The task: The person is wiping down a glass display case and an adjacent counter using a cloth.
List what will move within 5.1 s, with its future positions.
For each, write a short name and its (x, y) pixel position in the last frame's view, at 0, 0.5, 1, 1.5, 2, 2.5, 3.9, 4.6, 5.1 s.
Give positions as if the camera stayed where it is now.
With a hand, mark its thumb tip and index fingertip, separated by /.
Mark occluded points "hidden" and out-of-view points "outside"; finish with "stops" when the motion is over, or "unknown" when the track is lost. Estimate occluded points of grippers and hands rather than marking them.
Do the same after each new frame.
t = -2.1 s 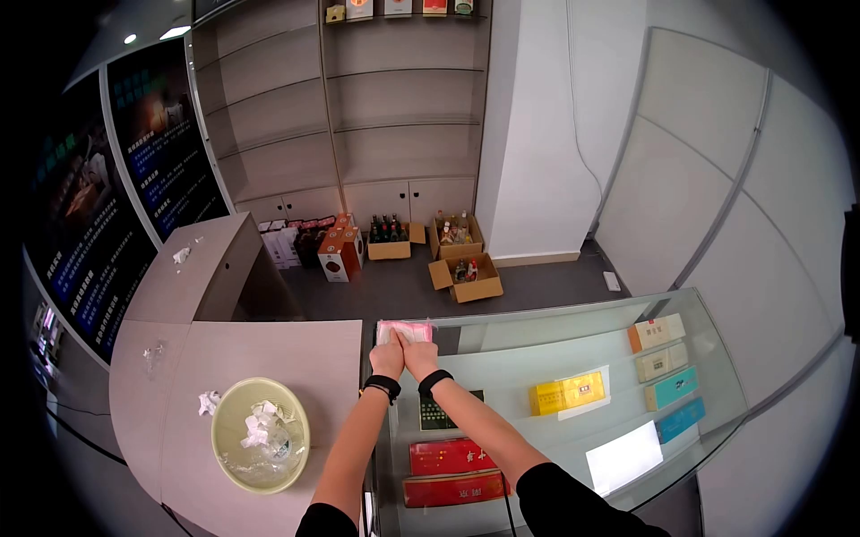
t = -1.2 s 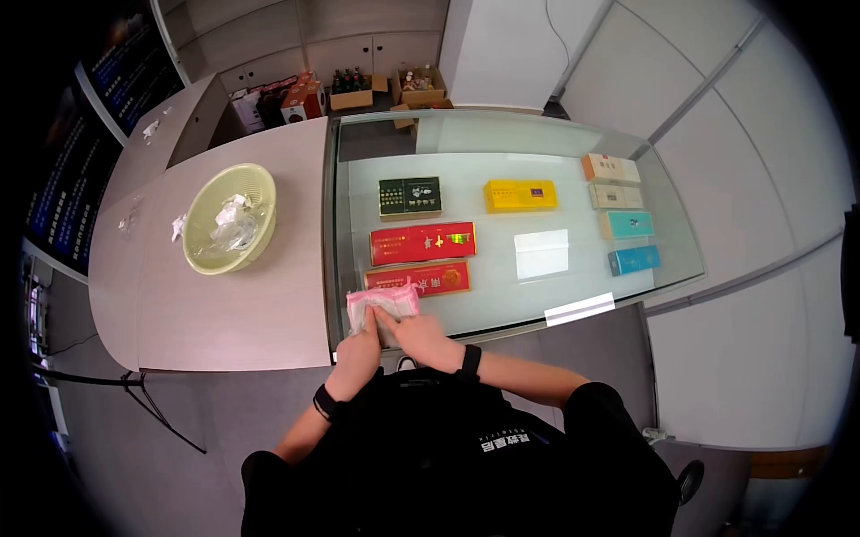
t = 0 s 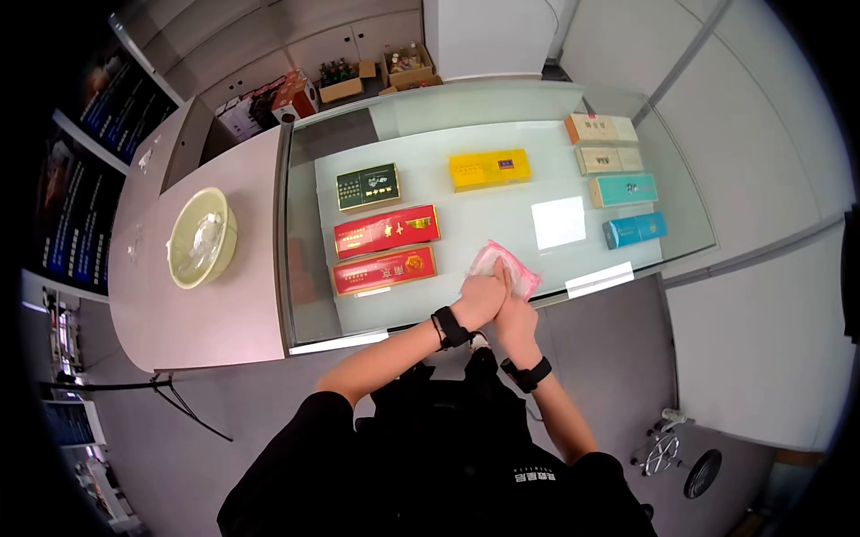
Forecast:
pink and white cloth: (504, 271) (307, 293) (470, 233) (404, 228) (352, 221) (441, 195) (343, 176) (423, 158) (333, 165)
left hand: (495, 284)/(493, 256) (321, 311)/(295, 293) (467, 250)/(453, 223) (400, 242)/(390, 220) (361, 234)/(340, 213) (429, 203)/(427, 180) (341, 188)/(330, 170) (418, 167)/(414, 146) (333, 176)/(320, 158)
right hand: (494, 299)/(502, 264) (323, 310)/(306, 287) (473, 256)/(468, 226) (406, 255)/(406, 224) (365, 239)/(368, 236) (433, 216)/(441, 187) (349, 192)/(344, 169) (423, 184)/(425, 159) (343, 179)/(334, 160)

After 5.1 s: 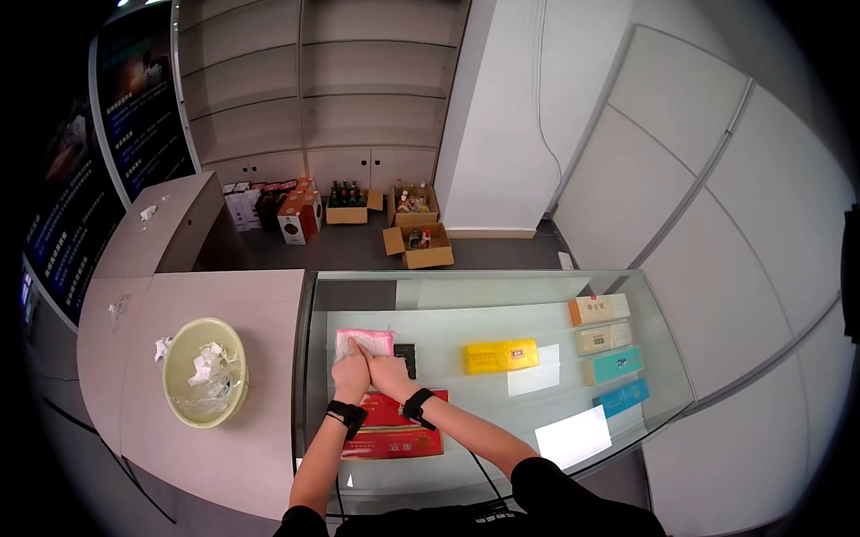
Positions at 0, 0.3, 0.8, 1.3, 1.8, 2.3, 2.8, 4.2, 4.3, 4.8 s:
pink and white cloth: (364, 345) (390, 340) (406, 324) (363, 317) (394, 305) (344, 296) (439, 285) (526, 294) (523, 296) (442, 312)
left hand: (362, 357)/(350, 333) (390, 354)/(376, 330) (395, 335)/(391, 316) (360, 324)/(351, 307) (386, 315)/(380, 295) (345, 304)/(333, 288) (436, 288)/(430, 274) (520, 298)/(515, 286) (516, 300)/(509, 289) (444, 318)/(430, 303)
right hand: (373, 364)/(365, 341) (396, 362)/(389, 340) (403, 347)/(403, 323) (371, 338)/(366, 315) (394, 324)/(394, 302) (351, 307)/(346, 296) (443, 299)/(443, 282) (521, 308)/(523, 294) (516, 308)/(519, 294) (454, 322)/(447, 311)

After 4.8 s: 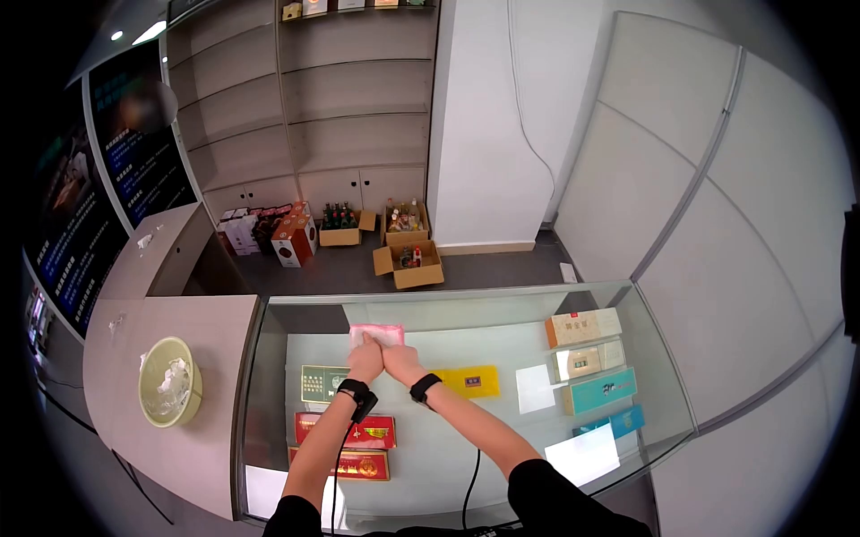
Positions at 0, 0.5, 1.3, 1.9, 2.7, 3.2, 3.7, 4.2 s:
pink and white cloth: (376, 337) (443, 356) (462, 389) (413, 410) (421, 430) (455, 437) (416, 446) (440, 445)
left hand: (378, 343)/(366, 328) (437, 365)/(434, 349) (457, 402)/(452, 378) (413, 428)/(400, 402) (416, 448)/(407, 423) (452, 454)/(445, 428) (415, 465)/(405, 439) (440, 465)/(431, 438)
right hand: (387, 347)/(381, 336) (437, 370)/(445, 351) (460, 409)/(467, 387) (423, 434)/(416, 408) (425, 452)/(423, 424) (459, 464)/(458, 435) (422, 471)/(417, 442) (446, 473)/(442, 443)

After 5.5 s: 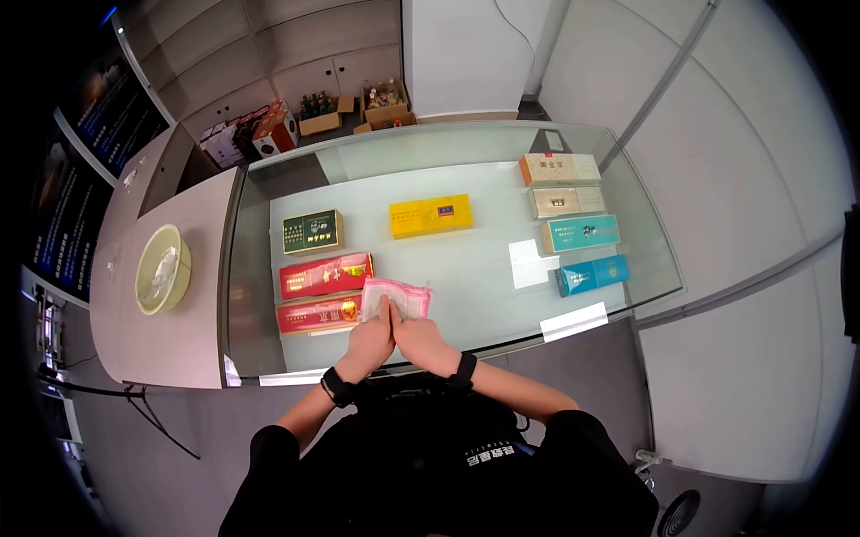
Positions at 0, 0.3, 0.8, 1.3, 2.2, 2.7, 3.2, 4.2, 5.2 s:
pink and white cloth: (396, 299) (415, 318) (417, 331) (406, 326) (514, 276) (533, 265) (511, 250) (534, 243) (513, 238)
left hand: (394, 325)/(383, 292) (420, 343)/(403, 311) (417, 354)/(405, 321) (418, 348)/(392, 317) (514, 296)/(505, 268) (535, 284)/(519, 258) (510, 266)/(501, 241) (530, 256)/(525, 234) (514, 254)/(504, 228)
right hand: (407, 330)/(398, 298) (429, 346)/(417, 317) (425, 358)/(420, 328) (429, 349)/(410, 325) (518, 305)/(516, 272) (541, 293)/(530, 265) (516, 276)/(515, 244) (528, 266)/(532, 240) (516, 266)/(515, 236)

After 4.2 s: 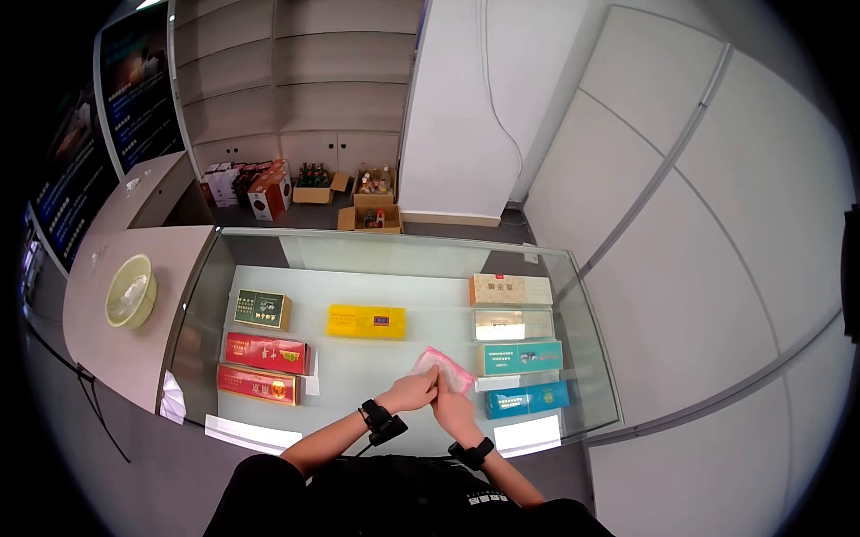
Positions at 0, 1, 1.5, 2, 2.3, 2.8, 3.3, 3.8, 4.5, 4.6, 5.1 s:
pink and white cloth: (443, 372) (424, 364) (424, 362) (428, 364) (438, 365) (411, 362) (413, 363) (392, 361) (468, 349) (442, 341) (393, 335)
left hand: (435, 384)/(437, 361) (421, 379)/(418, 352) (421, 378)/(418, 352) (425, 380)/(422, 352) (432, 383)/(432, 355) (406, 382)/(401, 354) (408, 382)/(404, 353) (387, 380)/(381, 354) (456, 367)/(456, 342) (433, 361)/(432, 336) (391, 350)/(383, 326)
right hand: (434, 392)/(443, 368) (423, 390)/(428, 362) (423, 389)/(426, 361) (426, 390)/(430, 363) (434, 392)/(439, 364) (410, 388)/(410, 358) (414, 391)/(413, 359) (392, 384)/(390, 356) (463, 371)/(465, 347) (441, 362)/(440, 338) (401, 358)/(394, 330)

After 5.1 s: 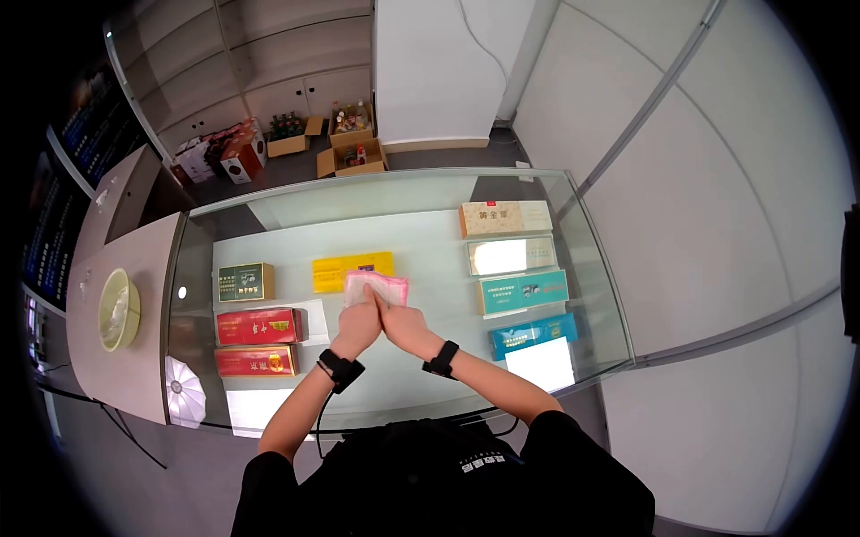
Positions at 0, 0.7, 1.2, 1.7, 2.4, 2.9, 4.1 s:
pink and white cloth: (376, 290) (400, 268) (399, 269) (421, 262) (394, 260) (394, 261) (366, 246)
left hand: (376, 307)/(364, 281) (395, 287)/(390, 264) (399, 288)/(388, 262) (416, 280)/(412, 258) (391, 277)/(384, 255) (390, 279)/(384, 256) (361, 263)/(356, 240)
right hand: (388, 314)/(376, 285) (403, 291)/(398, 265) (409, 294)/(398, 267) (422, 285)/(419, 259) (399, 284)/(395, 257) (400, 284)/(395, 259) (370, 264)/(365, 239)

